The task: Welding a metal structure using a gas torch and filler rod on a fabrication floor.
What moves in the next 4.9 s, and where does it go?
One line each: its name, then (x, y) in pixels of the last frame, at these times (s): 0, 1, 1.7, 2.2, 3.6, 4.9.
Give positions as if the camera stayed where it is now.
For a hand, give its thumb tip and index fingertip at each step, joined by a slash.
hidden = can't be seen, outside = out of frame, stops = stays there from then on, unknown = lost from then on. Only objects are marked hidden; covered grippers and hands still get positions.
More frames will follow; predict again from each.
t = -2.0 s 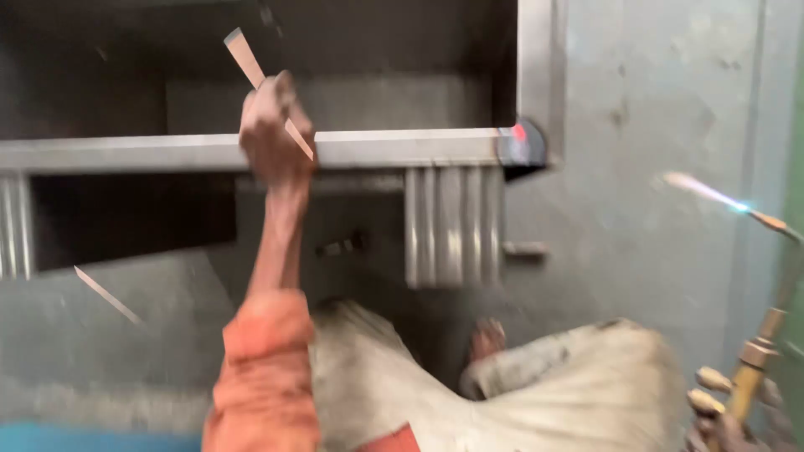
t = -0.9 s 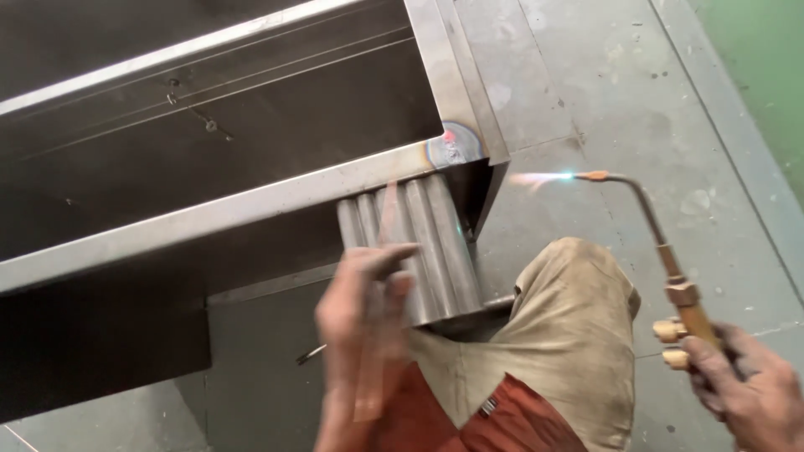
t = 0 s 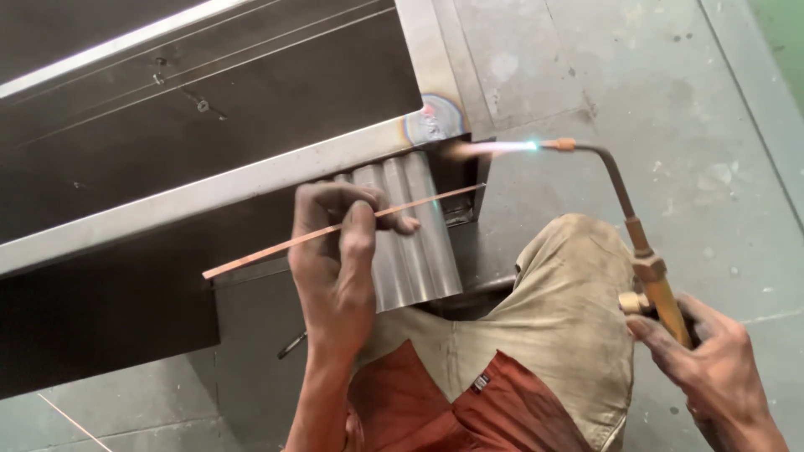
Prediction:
brass gas welding torch: (638, 239) (597, 227) (597, 223) (597, 223) (588, 225) (589, 225)
thin copper filler rod: (345, 227) (398, 199) (394, 190) (393, 190) stops
left hand: (373, 210)/(387, 203) (418, 193)/(412, 178) (423, 184)/(413, 170) stops
right hand: (625, 319)/(641, 312) (609, 301)/(614, 284) (614, 302)/(616, 278) (614, 300)/(616, 281) (601, 301)/(605, 287) (598, 298)/(602, 293)

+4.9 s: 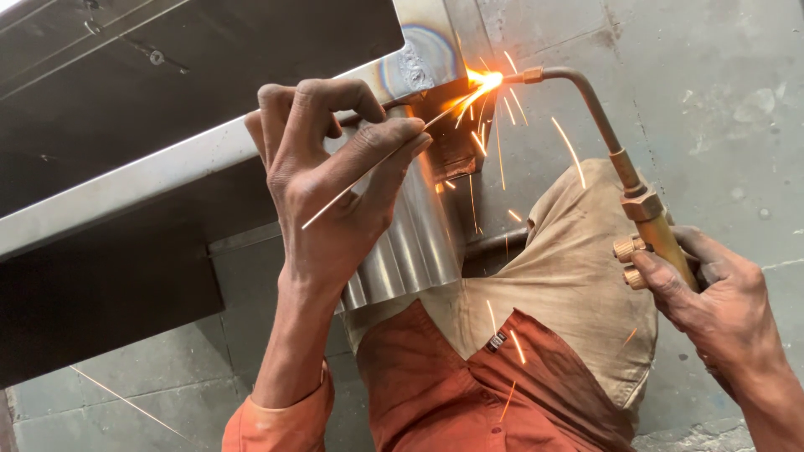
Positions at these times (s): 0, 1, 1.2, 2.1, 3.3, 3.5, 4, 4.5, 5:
brass gas welding torch: (626, 171) (621, 172) (619, 173) (615, 175) (612, 179) (615, 179) (646, 184) (605, 206) (566, 202)
thin copper filler rod: (389, 154) (388, 157) (388, 157) (388, 160) (394, 163) (397, 163) (332, 156) (305, 268) (332, 214)
left hand: (427, 139)/(419, 124) (428, 140)/(415, 125) (429, 141)/(416, 126) (428, 142)/(415, 128) (434, 145)/(422, 133) (435, 145)/(422, 134) (365, 127)/(352, 124) (316, 249)/(305, 234) (345, 207)/(336, 210)
right hand: (635, 257)/(637, 248) (633, 257)/(632, 246) (632, 259)/(633, 249) (627, 262)/(628, 249) (624, 267)/(627, 251) (625, 267)/(628, 251) (685, 310)/(698, 247) (613, 330)/(635, 270) (570, 325)/(600, 261)

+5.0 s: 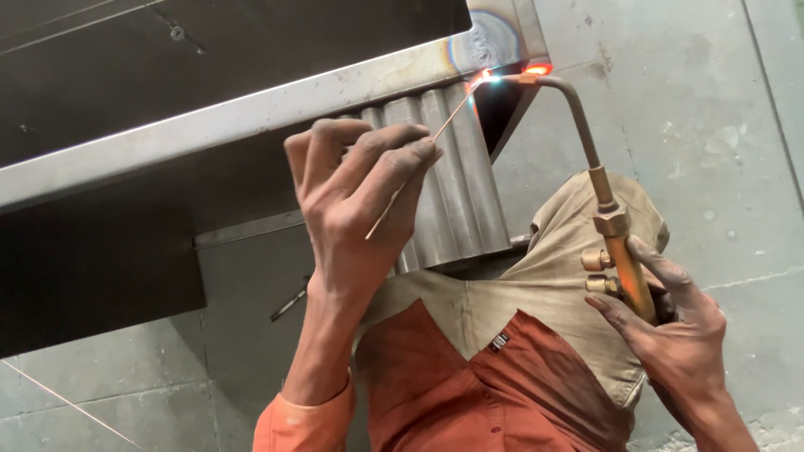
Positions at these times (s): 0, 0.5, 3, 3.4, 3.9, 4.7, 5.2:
brass gas welding torch: (601, 187) (594, 179) (728, 97) (784, 222) (789, 144) outside (761, 89)
thin copper filler rod: (421, 157) (426, 157) (91, 309) outside outside (195, 88) (98, 22)
left hand: (431, 153)/(431, 150) (437, 151)/(435, 143) (72, 318)/(81, 276) outside outside (204, 96)/(208, 120) (101, 8)/(125, 19)
right hand: (599, 303)/(632, 241) (594, 295)/(622, 231) (719, 244)/(732, 177) (762, 248)/(737, 228) unknown

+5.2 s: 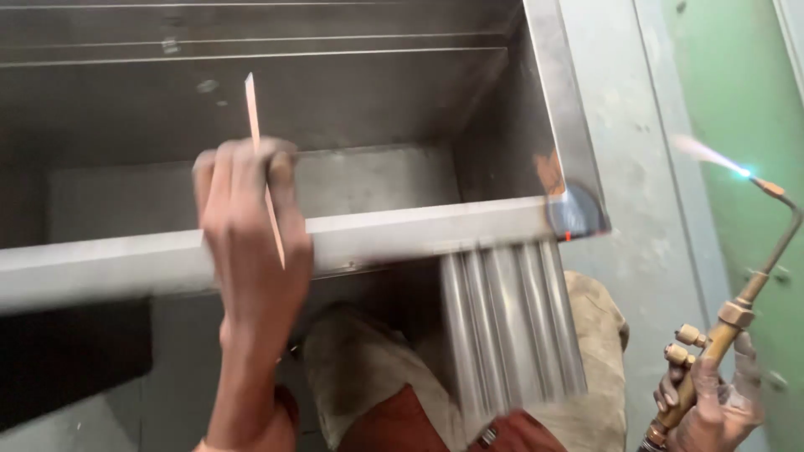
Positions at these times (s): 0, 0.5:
brass gas welding torch: (752, 289) outside
thin copper filler rod: (265, 172) (289, 213)
left hand: (278, 164)/(287, 168) (345, 179)/(317, 152)
right hand: (709, 354)/(741, 330) outside/(795, 421)

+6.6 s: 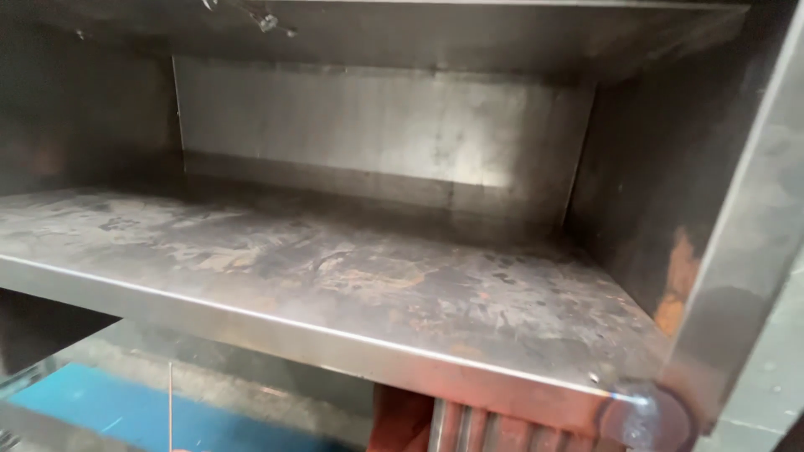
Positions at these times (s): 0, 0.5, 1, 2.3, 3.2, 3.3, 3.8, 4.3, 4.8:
brass gas welding torch: hidden hidden outside outside outside outside outside (644, 440) (650, 439)

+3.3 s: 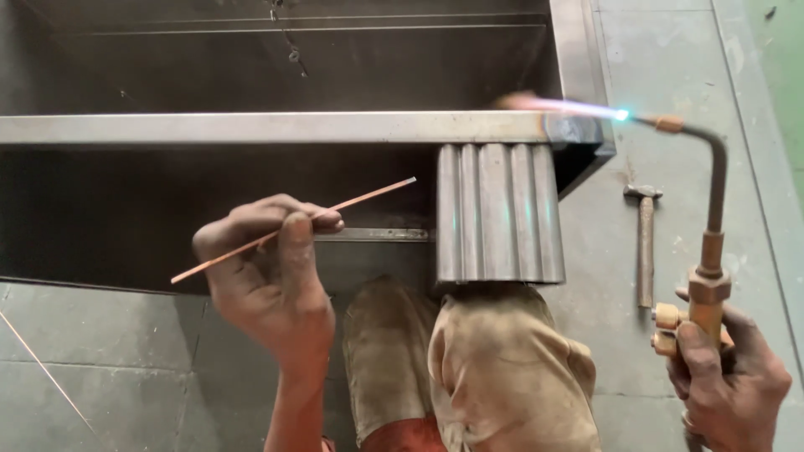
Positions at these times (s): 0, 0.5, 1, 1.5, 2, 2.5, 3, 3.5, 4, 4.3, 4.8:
brass gas welding torch: (712, 251) (614, 245) (605, 245) (608, 246) (605, 245) (607, 246) stops
thin copper filler rod: (295, 229) (412, 130) (407, 128) (411, 130) (412, 130) (413, 132) (414, 132) stops
left hand: (296, 218)/(295, 203) (404, 127)/(397, 128) (407, 134)/(400, 128) (414, 139)/(406, 131) (416, 137)/(407, 130) (417, 139)/(408, 132) (418, 140)/(411, 132) (421, 141)/(411, 133) stops
right hand: (684, 324)/(687, 300) (611, 302)/(619, 285) (602, 303)/(611, 286) (604, 305)/(613, 289) (604, 303)/(612, 285) (603, 303)/(614, 289) (603, 301)/(613, 280) (609, 307)/(614, 290) (605, 306)/(617, 289) (605, 305)/(618, 289) (609, 302)/(613, 282)

